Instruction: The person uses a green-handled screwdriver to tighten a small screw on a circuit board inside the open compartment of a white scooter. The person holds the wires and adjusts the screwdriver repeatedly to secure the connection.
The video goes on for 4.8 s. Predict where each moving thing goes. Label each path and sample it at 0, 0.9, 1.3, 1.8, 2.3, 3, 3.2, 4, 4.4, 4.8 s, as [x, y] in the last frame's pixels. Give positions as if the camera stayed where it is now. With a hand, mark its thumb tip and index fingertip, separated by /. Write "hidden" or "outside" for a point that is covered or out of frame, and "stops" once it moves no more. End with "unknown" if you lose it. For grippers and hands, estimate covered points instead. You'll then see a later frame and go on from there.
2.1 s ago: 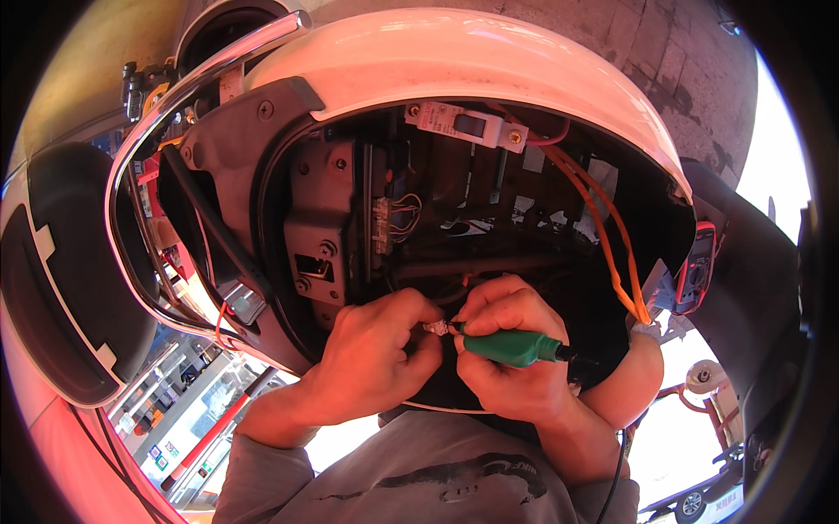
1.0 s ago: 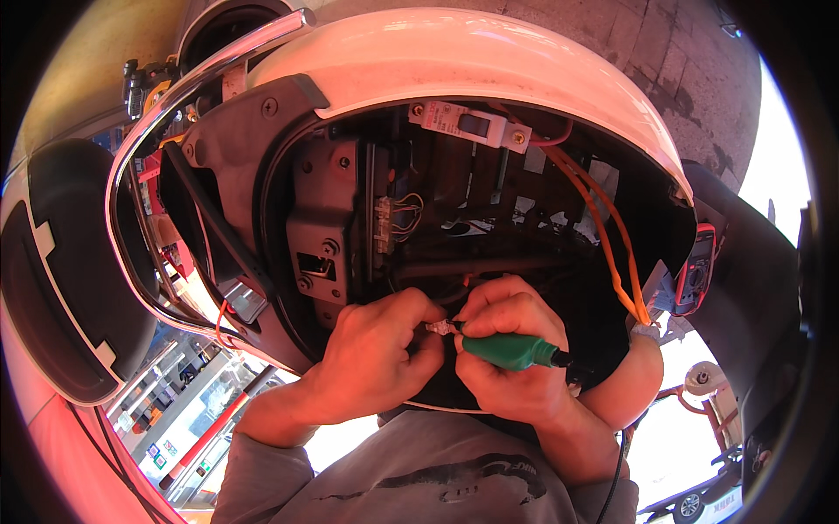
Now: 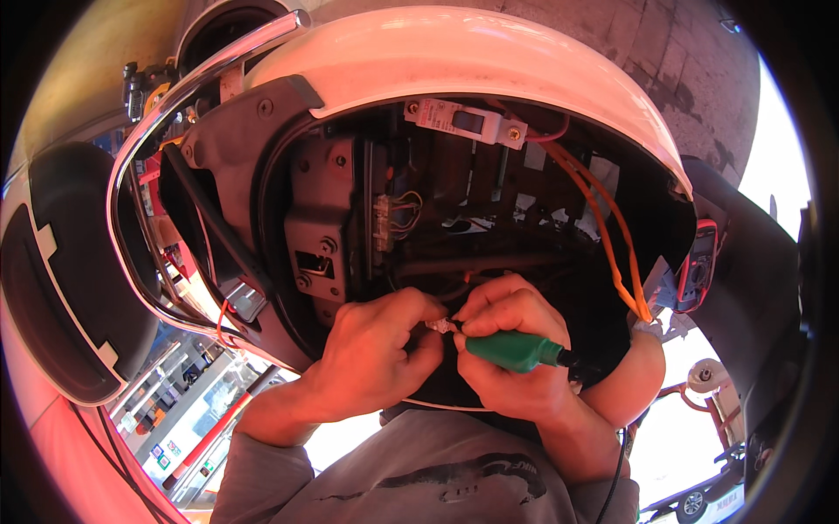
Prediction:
green-handled screwdriver: [518, 351] [516, 350] [518, 338] [527, 333] [518, 336] [521, 334] [518, 336] stops
left hand: [433, 331]/[431, 318] [432, 332]/[431, 315] [429, 332]/[429, 316] [431, 329]/[432, 311] [426, 330]/[428, 310] [427, 329]/[433, 300] [423, 328]/[431, 307] stops

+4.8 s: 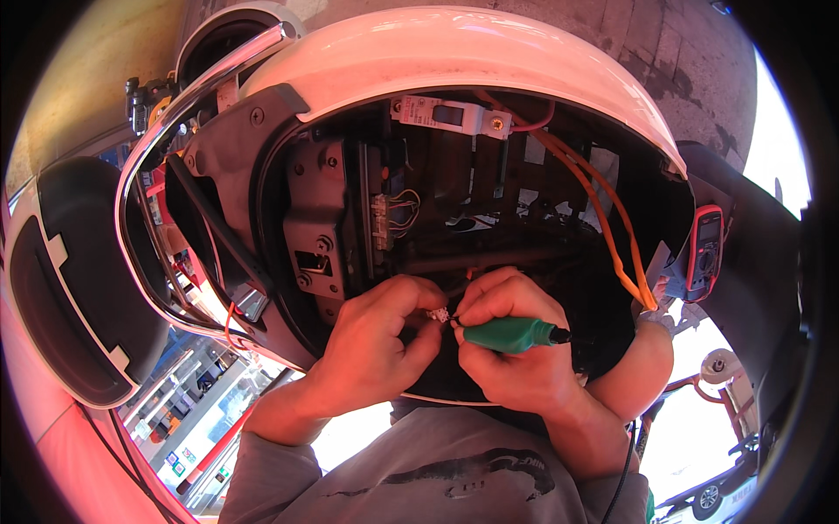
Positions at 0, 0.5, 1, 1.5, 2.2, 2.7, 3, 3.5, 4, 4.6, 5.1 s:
green-handled screwdriver: [515, 334] [514, 344] [517, 330] [517, 332] [512, 339] [515, 330] [516, 335] [544, 298] [530, 241] [479, 204] [515, 239]
small white wire connector: [439, 314] [438, 316] [439, 315] [439, 315] [438, 317] [437, 315] [439, 315] [440, 308] [425, 258] [414, 238] [430, 277]
left hand: [427, 325]/[433, 306] [431, 327]/[435, 306] [427, 325]/[434, 307] [425, 326]/[435, 309] [425, 324]/[433, 309] [430, 325]/[433, 305] [431, 325]/[433, 303] [437, 316]/[447, 289] [428, 266]/[422, 251] [410, 231]/[415, 220] [431, 288]/[437, 268]
right hand: [460, 334]/[469, 321] [458, 341]/[466, 328] [456, 335]/[467, 320] [460, 335]/[469, 321] [462, 340]/[461, 322] [459, 332]/[467, 320] [461, 337]/[467, 321] [474, 314]/[489, 286] [480, 269]/[489, 228] [456, 224]/[463, 206] [468, 265]/[461, 243]

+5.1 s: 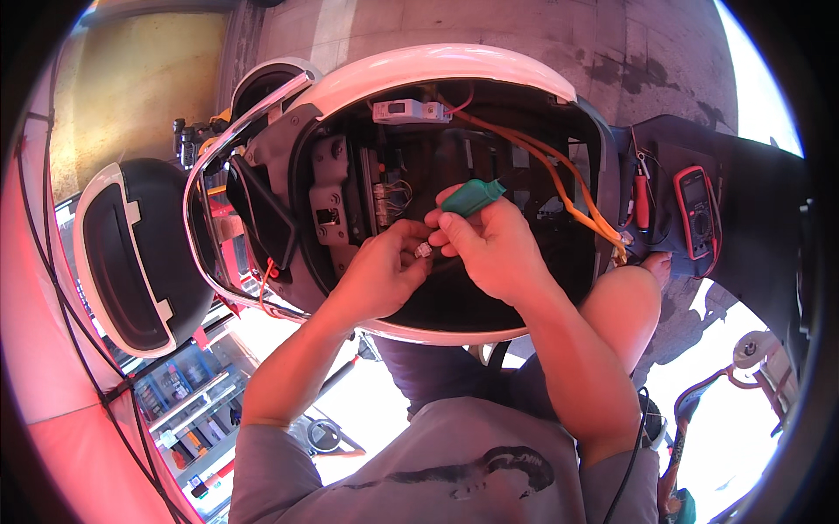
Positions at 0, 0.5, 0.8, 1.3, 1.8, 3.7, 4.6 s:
green-handled screwdriver: [473, 196] [498, 224] [490, 229] [481, 236] [487, 236] [472, 273] [475, 262]
small white wire connector: [423, 249] [435, 263] [426, 265] [417, 260] [426, 268] stops
left hand: [424, 256]/[429, 242] [428, 274]/[428, 260] [421, 273]/[425, 254] [412, 271]/[414, 252] [417, 279]/[420, 261] stops
right hand: [438, 217]/[434, 206] [457, 258]/[454, 231] [454, 265]/[449, 235] [448, 269]/[443, 241] [451, 272]/[448, 243] [441, 284]/[427, 258] [442, 276]/[432, 257]

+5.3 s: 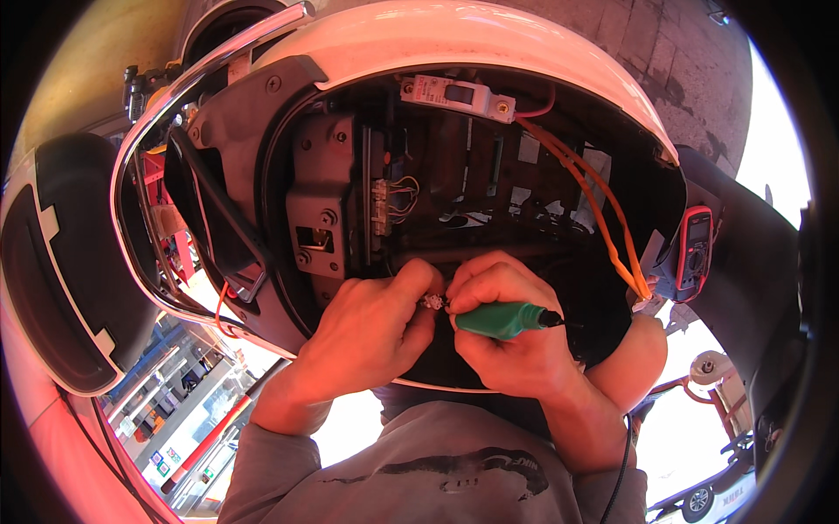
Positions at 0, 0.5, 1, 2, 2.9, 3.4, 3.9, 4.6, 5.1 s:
green-handled screwdriver: [507, 320] [508, 316] [511, 317] [509, 319] [507, 324] [504, 326] [497, 335] [506, 317] [503, 321]

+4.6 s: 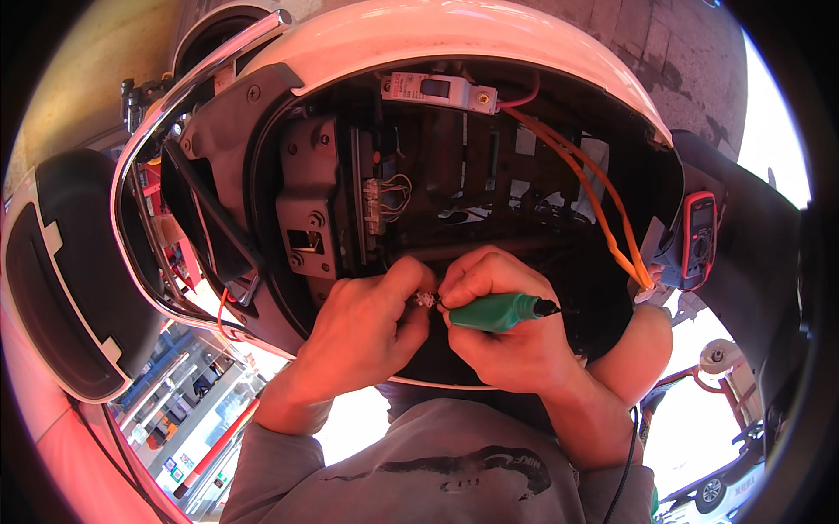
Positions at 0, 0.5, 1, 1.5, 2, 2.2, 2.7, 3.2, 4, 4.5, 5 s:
green-handled screwdriver: [501, 312] [499, 317] [483, 336] [503, 312] [502, 315] [500, 319] [498, 315] [498, 301] [503, 308] stops

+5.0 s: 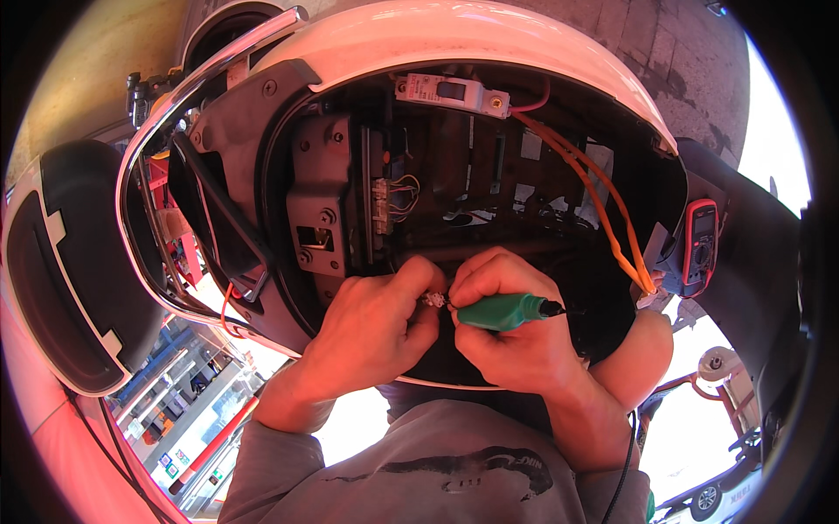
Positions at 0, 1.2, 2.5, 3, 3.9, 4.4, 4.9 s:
green-handled screwdriver: [509, 310] [503, 328] [504, 319] [502, 325] [506, 317] [501, 322] [500, 321]

